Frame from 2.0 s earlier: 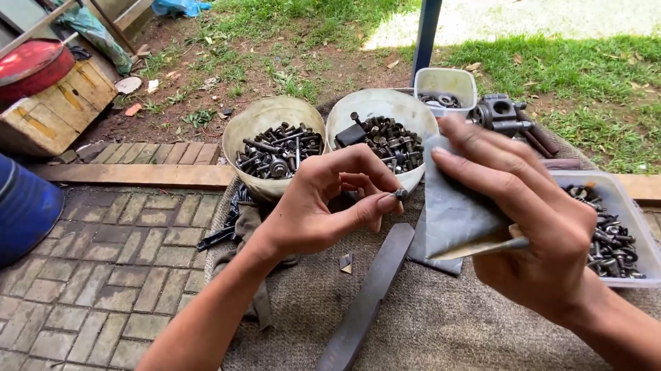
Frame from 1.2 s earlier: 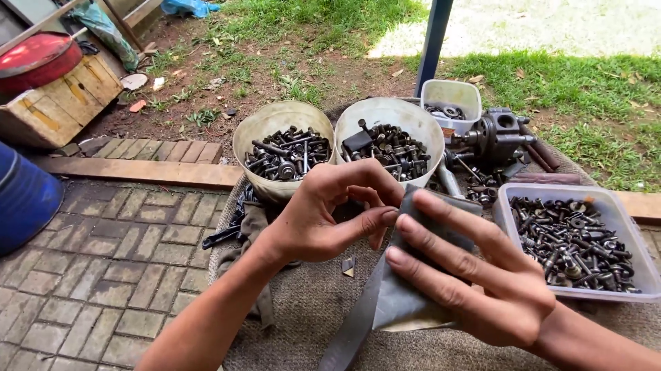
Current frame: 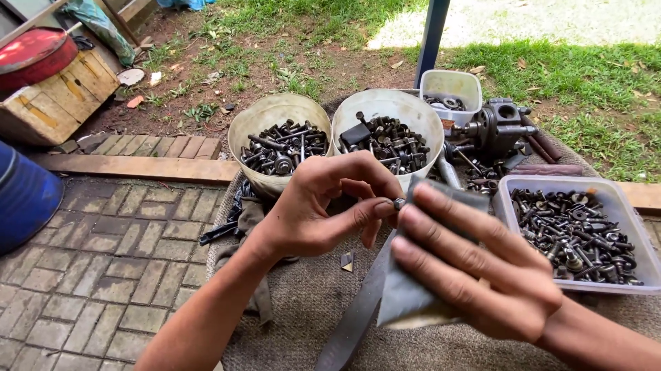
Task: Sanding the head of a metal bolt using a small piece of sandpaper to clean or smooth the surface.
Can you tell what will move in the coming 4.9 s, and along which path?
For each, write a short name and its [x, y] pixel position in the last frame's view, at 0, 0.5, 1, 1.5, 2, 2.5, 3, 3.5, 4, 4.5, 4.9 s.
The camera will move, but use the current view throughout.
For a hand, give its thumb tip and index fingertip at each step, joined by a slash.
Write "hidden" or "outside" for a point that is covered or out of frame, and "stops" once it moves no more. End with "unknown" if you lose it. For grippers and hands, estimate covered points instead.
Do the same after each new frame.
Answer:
small metal bolt: [399, 204] [399, 208] [400, 206] [395, 208] [398, 205] [401, 202] [427, 186] [445, 169] [400, 147] [401, 158] [421, 148]
folded gray sandpaper: [426, 263] [432, 256] [421, 254] [417, 258] [421, 261] [429, 240] [490, 191] [534, 166] [490, 157] [483, 190] [465, 210]
left hand: [391, 204]/[396, 199] [393, 212]/[397, 201] [394, 215]/[398, 198] [395, 210]/[397, 203] [394, 208]/[399, 198] [397, 207]/[399, 196] [412, 194]/[422, 186] [439, 176]/[437, 170] [392, 152]/[393, 152] [392, 161]/[389, 163] [415, 153]/[417, 150]
right hand: [416, 281]/[398, 241] [428, 273]/[409, 231] [418, 268]/[398, 232] [418, 275]/[393, 239] [413, 286]/[392, 240] [400, 277]/[409, 212] [472, 188]/[463, 153] [500, 157]/[519, 155] [477, 154]/[468, 142] [451, 196]/[456, 177] [444, 211]/[444, 193]

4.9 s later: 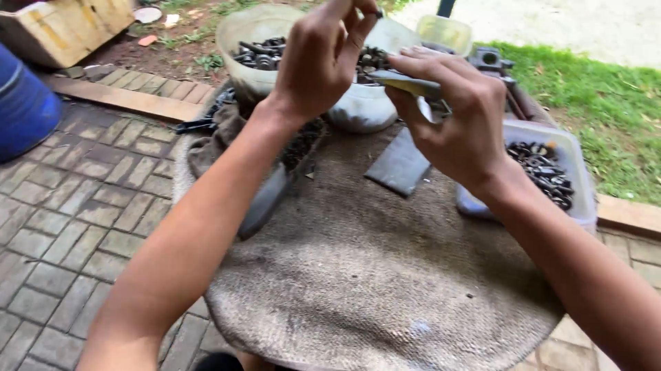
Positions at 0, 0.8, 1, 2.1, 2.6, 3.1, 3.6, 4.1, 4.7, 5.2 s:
small metal bolt: [378, 13] [373, 68] [370, 66] [349, 86] [328, 96] [330, 98] [326, 103] stops
folded gray sandpaper: [407, 82] [408, 48] [401, 32] [369, 78] [363, 99] [359, 105] [352, 108] stops
left hand: [372, 17]/[374, 16] [369, 75]/[370, 72] [364, 69]/[368, 72] [345, 88]/[342, 86] [329, 98]/[326, 94] [329, 101]/[330, 95] [324, 104]/[323, 101] [321, 102]/[323, 104] [320, 101]/[314, 106] [322, 106]/[321, 106]
right hand: [390, 84]/[390, 57] [391, 53]/[388, 24] [379, 33]/[379, 8] [359, 92]/[353, 66] [362, 125]/[349, 100] [355, 127]/[343, 96] [338, 136]/[333, 99] [341, 130]/[327, 100] [339, 138]/[318, 116] [340, 135]/[321, 111]

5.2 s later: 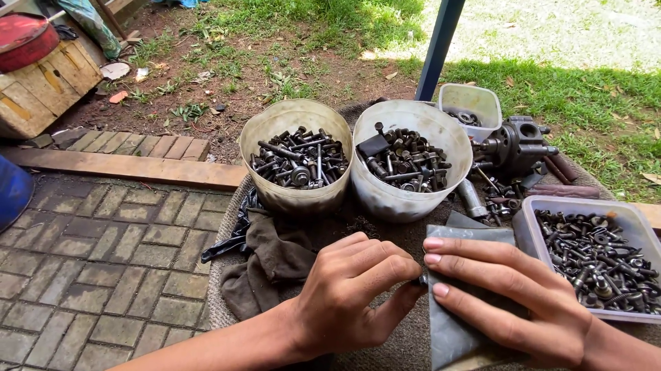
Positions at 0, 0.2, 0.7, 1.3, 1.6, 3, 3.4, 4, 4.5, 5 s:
right hand: [472, 342]/[429, 295] [471, 337]/[430, 293] [463, 325]/[430, 295] [467, 340]/[428, 309] [459, 327]/[424, 300] [475, 335]/[423, 312] [470, 342]/[425, 301] [483, 344]/[423, 314] [477, 344]/[422, 308] [476, 345]/[419, 308]

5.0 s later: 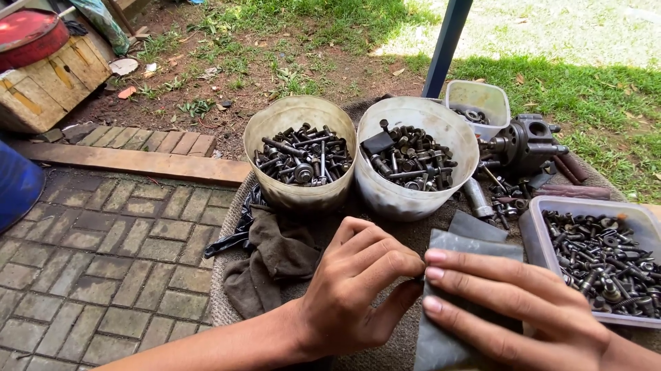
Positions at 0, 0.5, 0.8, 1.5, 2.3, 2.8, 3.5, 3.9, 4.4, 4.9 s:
right hand: [479, 351]/[420, 311] [477, 349]/[420, 310] [475, 344]/[420, 311] [470, 354]/[420, 309] [468, 356]/[414, 320] [470, 354]/[419, 315] [466, 361]/[420, 309] [474, 349]/[420, 304] [476, 351]/[421, 308] [479, 349]/[420, 309]

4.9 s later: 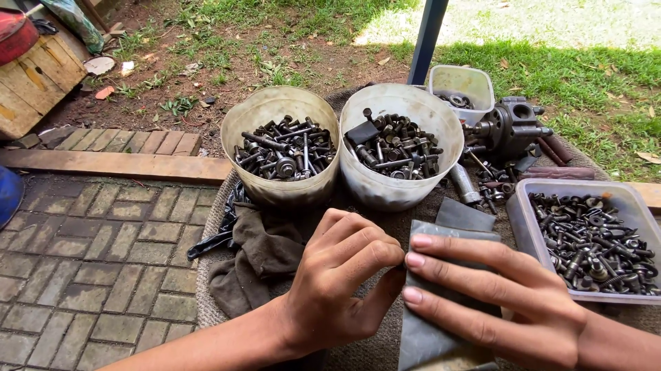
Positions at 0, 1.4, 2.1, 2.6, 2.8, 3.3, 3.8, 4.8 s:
folded gray sandpaper: [451, 297] [454, 289] [454, 291] [455, 291] [452, 295] [453, 291] [453, 291] [471, 281]
left hand: [402, 259]/[399, 268] [404, 260]/[399, 266] [403, 261]/[400, 267] [403, 259]/[397, 268] [403, 259]/[397, 268] [403, 257]/[397, 266] [402, 258]/[397, 267] [413, 259]/[411, 258]
right hand: [465, 337]/[405, 300] [458, 319]/[409, 286] [465, 327]/[408, 288] [456, 322]/[408, 287] [459, 336]/[405, 295] [460, 326]/[408, 290] [457, 322]/[407, 287] [470, 313]/[427, 270]

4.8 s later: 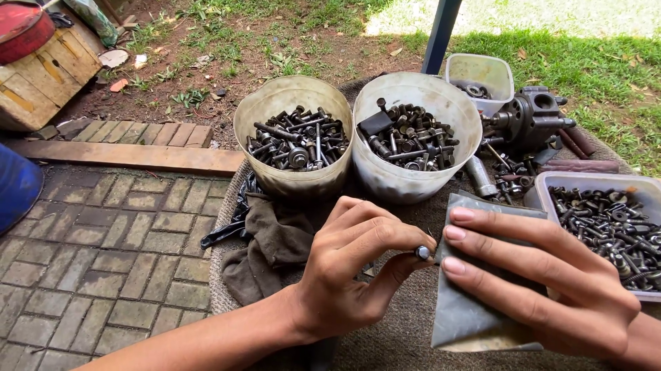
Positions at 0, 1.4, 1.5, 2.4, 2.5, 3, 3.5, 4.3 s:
folded gray sandpaper: [489, 276] [475, 283] [478, 275] [471, 288] [478, 277] [473, 281] [473, 280] [466, 284]
right hand: [487, 308]/[443, 263] [494, 324]/[436, 283] [483, 305]/[438, 271] [496, 336]/[432, 290] [489, 310]/[438, 273] [493, 325]/[433, 281] [488, 317]/[434, 276] [487, 328]/[426, 285]

